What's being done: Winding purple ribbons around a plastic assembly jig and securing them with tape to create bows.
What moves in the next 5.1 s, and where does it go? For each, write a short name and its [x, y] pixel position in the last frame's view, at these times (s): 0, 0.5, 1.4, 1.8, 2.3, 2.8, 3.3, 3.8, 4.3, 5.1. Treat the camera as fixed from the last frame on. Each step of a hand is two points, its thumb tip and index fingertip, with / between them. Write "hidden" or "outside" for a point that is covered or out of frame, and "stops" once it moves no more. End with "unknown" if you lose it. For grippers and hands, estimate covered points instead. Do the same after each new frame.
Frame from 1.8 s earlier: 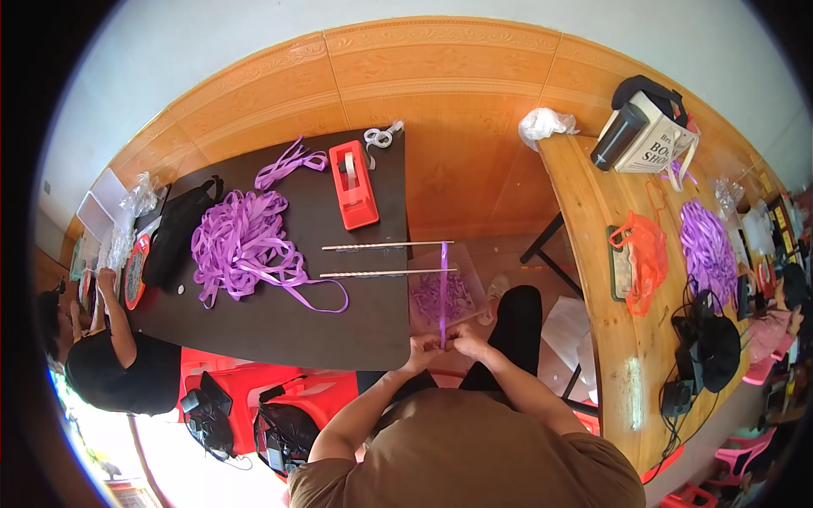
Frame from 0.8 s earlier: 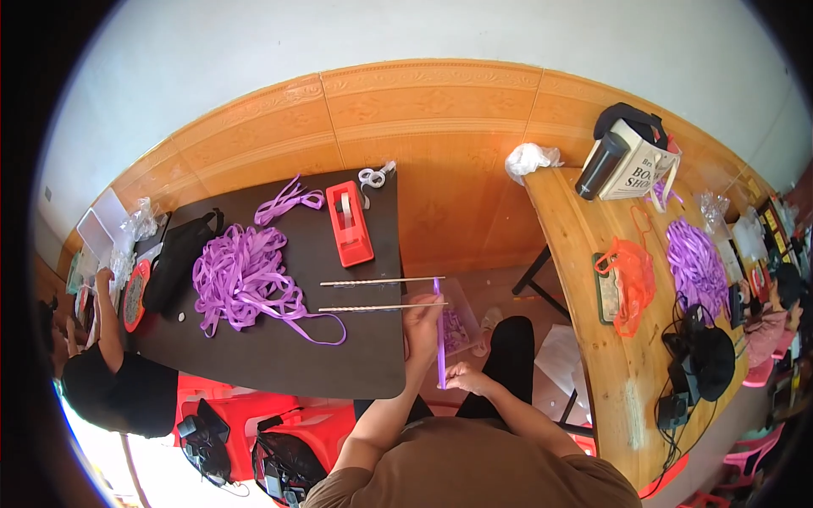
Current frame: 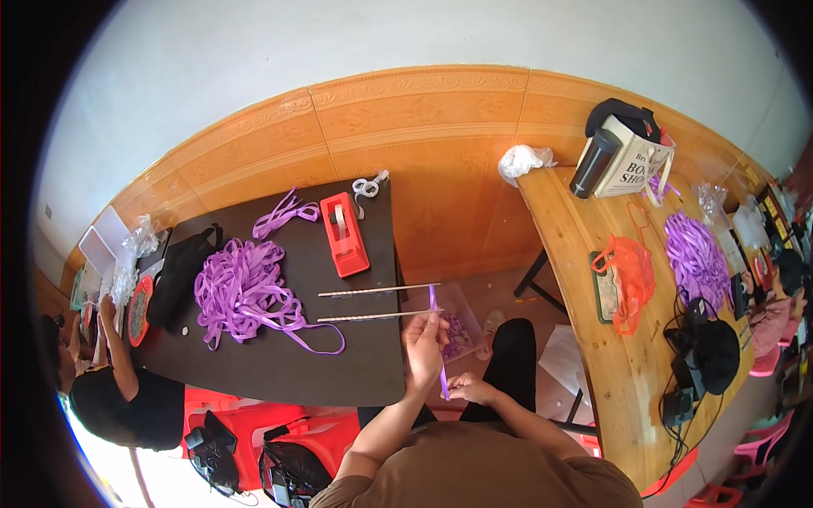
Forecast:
purple ribbon: [436, 320] [436, 319] [436, 311] [422, 255] [426, 263] [430, 262] [428, 257] [429, 253] [430, 255] [432, 260]
left hand: [434, 316]/[440, 316] [436, 323]/[442, 327] [436, 332]/[448, 327] [454, 349]/[459, 340] [436, 318]/[439, 311] [445, 315]/[448, 309] [457, 329]/[447, 310] unknown
right hand: [446, 397]/[445, 397] [457, 375]/[453, 378] [439, 317]/[436, 309] [426, 259]/[425, 267] [426, 265]/[430, 272] [428, 266]/[435, 272] [428, 260]/[432, 256] [426, 256]/[435, 248] stops

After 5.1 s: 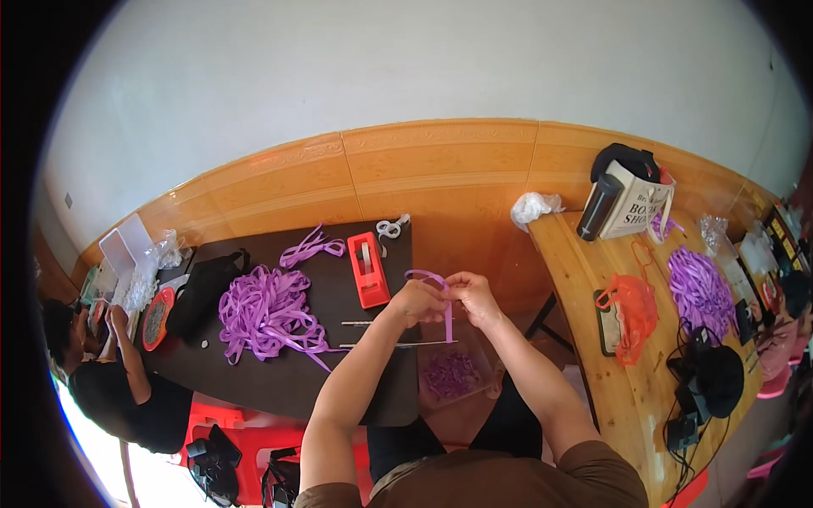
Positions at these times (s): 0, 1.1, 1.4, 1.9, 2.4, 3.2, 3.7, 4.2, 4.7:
purple ribbon: [447, 297] [447, 299] [449, 296] [446, 302] [455, 302] [448, 340] [447, 336] [446, 350] [448, 353]
left hand: [446, 305]/[447, 303] [445, 291]/[450, 293] [450, 289]/[451, 292] [445, 277]/[445, 279] [461, 333]/[466, 333] [451, 338]/[454, 335] [451, 337]/[454, 333] [449, 338]/[452, 333] [449, 365]/[454, 363]
right hand: [445, 291]/[446, 284] [442, 282]/[444, 285] [453, 272]/[452, 278] [442, 301]/[445, 302] [447, 310]/[451, 314] [450, 358]/[450, 367] [471, 375]/[472, 366] [442, 396]/[439, 391] [447, 416]/[444, 413]

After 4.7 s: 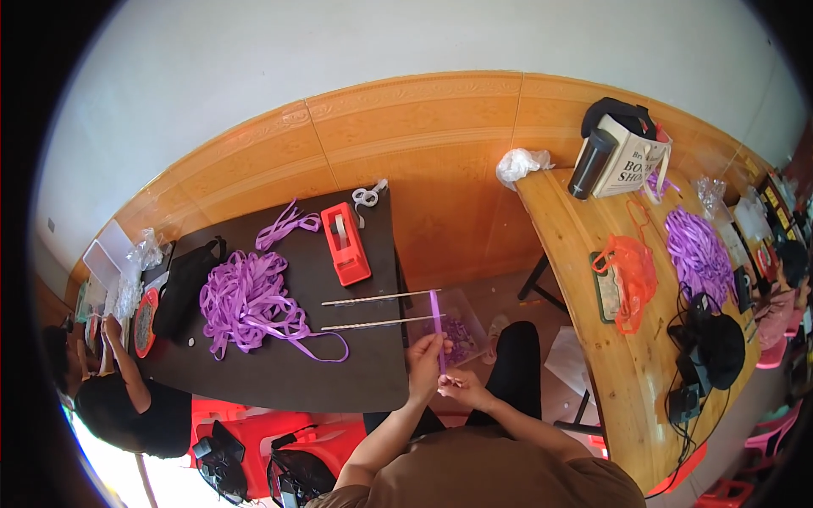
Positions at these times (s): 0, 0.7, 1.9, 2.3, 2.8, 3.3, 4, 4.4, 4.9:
purple ribbon: [437, 325] [437, 318] [434, 294] [434, 283] [437, 298] [434, 304] stops
left hand: [439, 338]/[445, 335] [441, 345]/[450, 343] [454, 353]/[468, 352] [436, 318]/[441, 314] [434, 299]/[427, 282] [433, 308]/[436, 299] [431, 312]/[436, 305] [427, 321]/[439, 314] [415, 320]/[444, 316]
right hand: [441, 391]/[438, 388] [467, 375]/[468, 361] [432, 287]/[434, 296] [426, 273]/[430, 282] [437, 284]/[439, 289] [445, 322]/[442, 305] [439, 326]/[435, 326] stops

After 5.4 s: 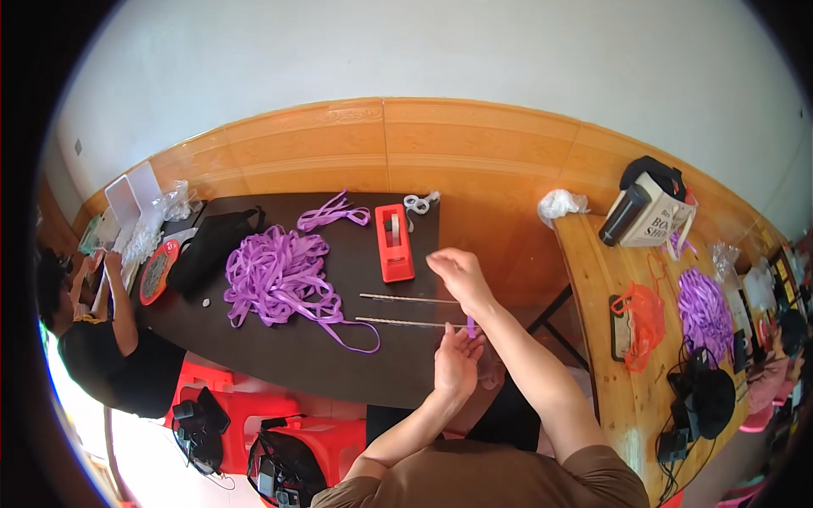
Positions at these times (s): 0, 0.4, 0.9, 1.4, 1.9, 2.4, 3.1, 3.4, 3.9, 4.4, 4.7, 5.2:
purple ribbon: [471, 326] [472, 319] [474, 310] [474, 314] [471, 326] stops
left hand: [446, 326]/[471, 327] [455, 330]/[472, 316] [460, 329]/[477, 325] [459, 331]/[475, 326] [441, 326]/[470, 327] [449, 318]/[466, 331] [459, 311]/[466, 327] [454, 314]/[465, 325] [456, 315]/[465, 324] stops
right hand: [430, 261]/[429, 265] [398, 240]/[400, 251] [404, 267]/[405, 277] [407, 263]/[411, 271] [415, 272]/[421, 281] [476, 313]/[480, 318] [474, 314]/[485, 314] [473, 314]/[484, 317] [472, 312]/[480, 318] [473, 314]/[484, 315] [468, 310]/[483, 317] [462, 298]/[482, 311]

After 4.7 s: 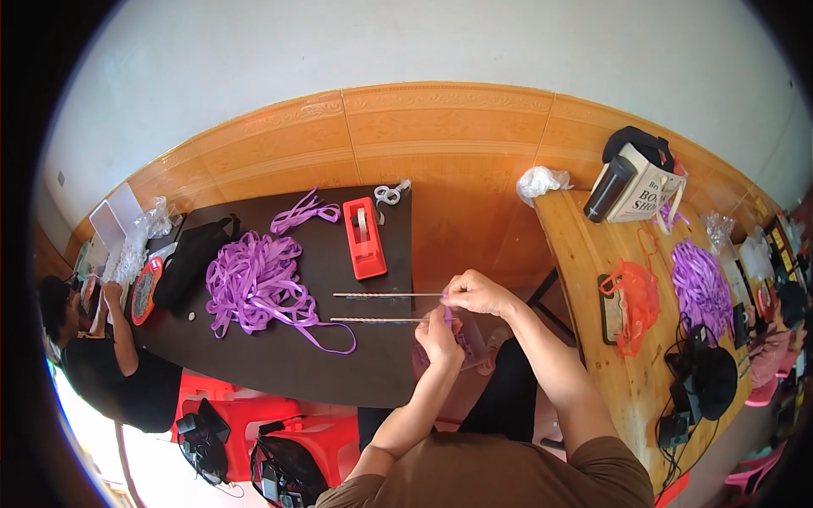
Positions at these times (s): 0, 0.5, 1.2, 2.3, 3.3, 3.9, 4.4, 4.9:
left hand: [437, 304]/[444, 313] [438, 308]/[442, 315] [438, 308]/[443, 311] [447, 316]/[450, 314] [449, 315]/[451, 316] [447, 316]/[449, 314] [446, 319]/[447, 318] [483, 358]/[486, 356]
right hand: [444, 302]/[460, 308] [435, 290]/[459, 301] [459, 306]/[458, 308] [450, 293]/[441, 289] [441, 312]/[445, 308] [449, 308]/[451, 310] [442, 307]/[431, 276] [451, 300]/[450, 289]

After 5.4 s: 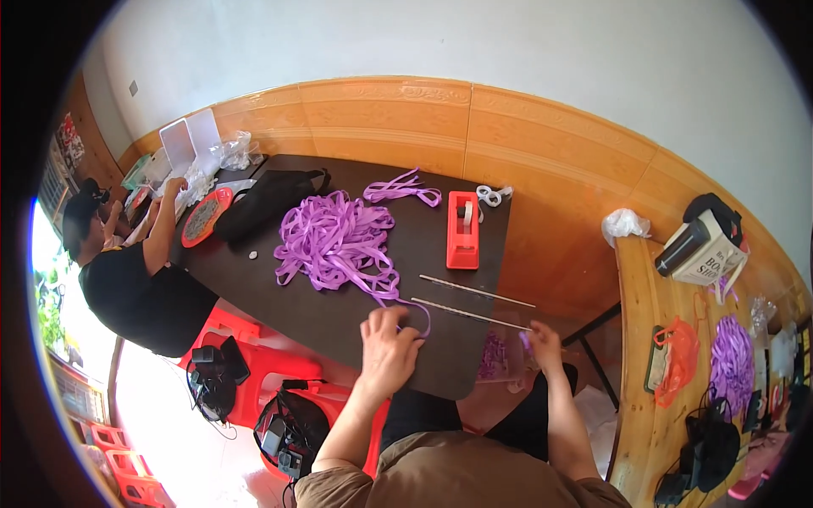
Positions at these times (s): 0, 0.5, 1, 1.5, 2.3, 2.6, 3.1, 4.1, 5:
purple ribbon: [406, 312] [455, 368] [524, 362] [548, 360] [519, 313] [514, 319] [500, 343] [494, 355] [499, 370]
left hand: [416, 346]/[413, 338] [512, 412]/[512, 408] [528, 432]/[517, 434] [546, 375]/[546, 354] [514, 330]/[515, 325] [511, 329]/[513, 325] [507, 341]/[506, 331] [483, 413]/[484, 399] [509, 340]/[513, 334]
right hand: [527, 334]/[528, 329] [521, 364]/[502, 359] [530, 364]/[531, 361] [560, 355]/[558, 350] [525, 297]/[525, 289] [513, 319]/[513, 312] [482, 390]/[477, 391] [476, 414]/[472, 415] [477, 432]/[470, 431]

